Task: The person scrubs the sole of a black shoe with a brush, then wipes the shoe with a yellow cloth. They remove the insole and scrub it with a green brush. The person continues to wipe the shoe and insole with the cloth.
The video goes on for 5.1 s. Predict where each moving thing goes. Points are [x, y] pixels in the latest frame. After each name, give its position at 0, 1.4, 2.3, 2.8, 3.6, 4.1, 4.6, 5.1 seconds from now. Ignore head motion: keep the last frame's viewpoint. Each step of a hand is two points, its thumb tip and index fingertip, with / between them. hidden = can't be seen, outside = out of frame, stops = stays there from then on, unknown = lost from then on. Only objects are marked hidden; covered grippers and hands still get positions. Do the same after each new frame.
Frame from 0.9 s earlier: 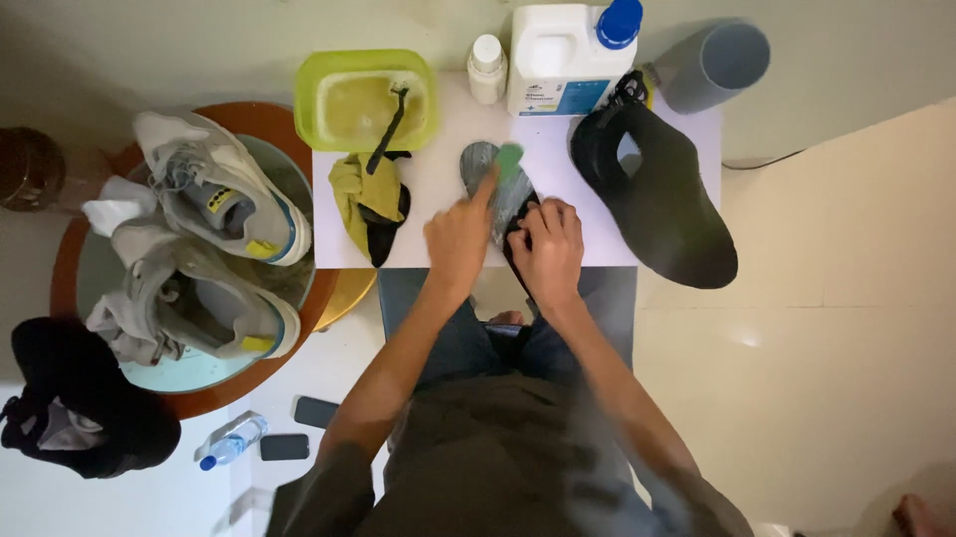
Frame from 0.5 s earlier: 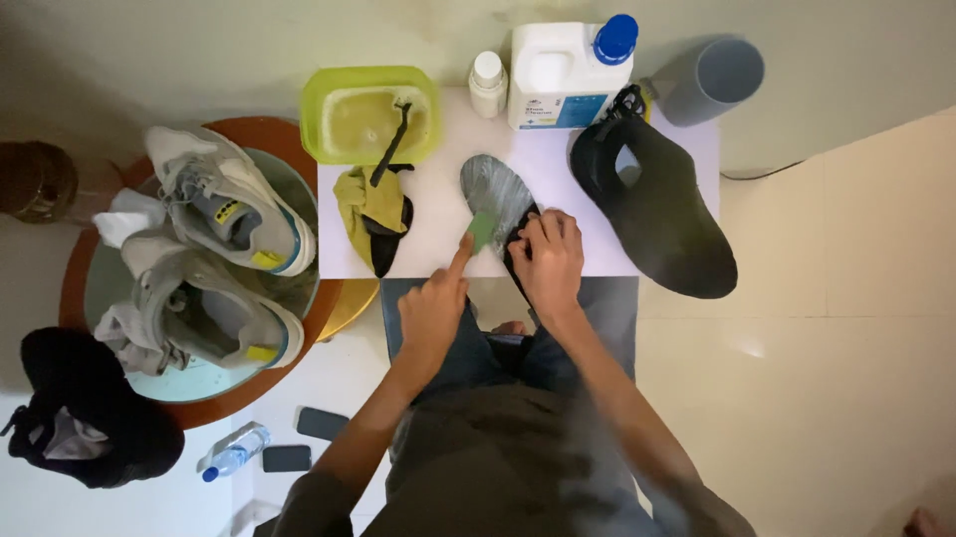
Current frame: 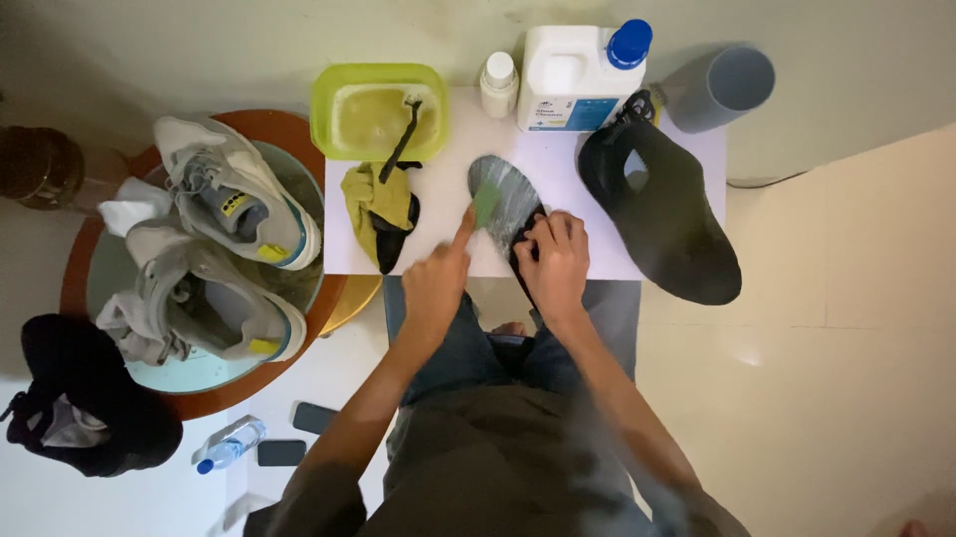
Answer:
green scrubbing brush: [480, 213] [329, 126] [354, 116] [340, 134] [497, 240] [498, 249] [497, 254] [495, 232]
left hand: [456, 249]/[472, 211] [328, 149]/[308, 108] [329, 124]/[339, 120] [335, 155]/[326, 137] [489, 264]/[489, 255] [492, 276]/[493, 269] [491, 283]/[492, 276] [490, 261]/[485, 252]

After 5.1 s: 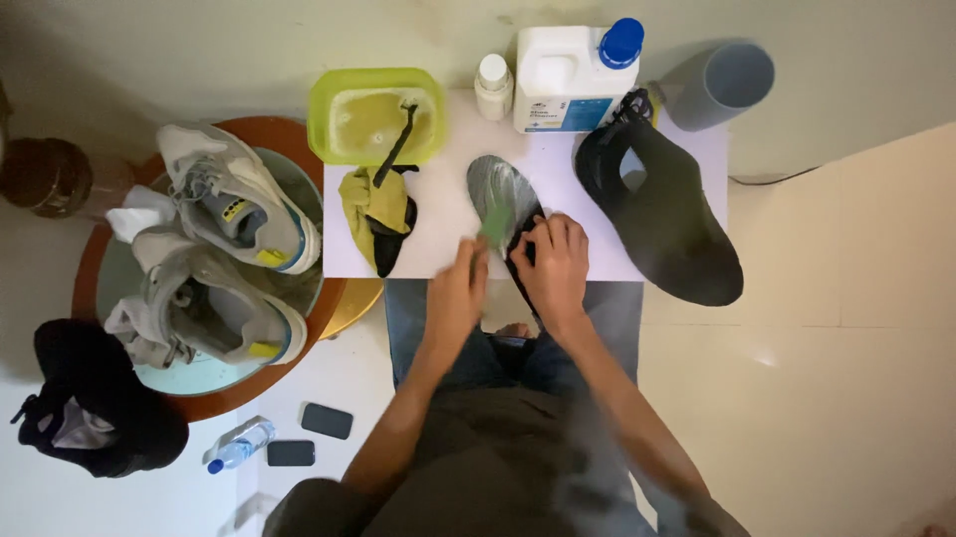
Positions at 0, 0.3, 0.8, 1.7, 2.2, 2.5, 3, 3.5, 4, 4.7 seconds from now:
green scrubbing brush: [490, 234] [476, 178] [473, 185] [516, 228] [519, 228] [505, 236] [497, 253] [494, 244] [483, 215] [486, 235]
left hand: [485, 263]/[480, 254] [471, 202]/[471, 191] [468, 208]/[465, 200] [505, 257]/[506, 249] [507, 249]/[509, 246] [494, 256]/[494, 256] [492, 279]/[490, 271] [487, 271]/[486, 268] [474, 246]/[473, 239] [482, 267]/[476, 266]

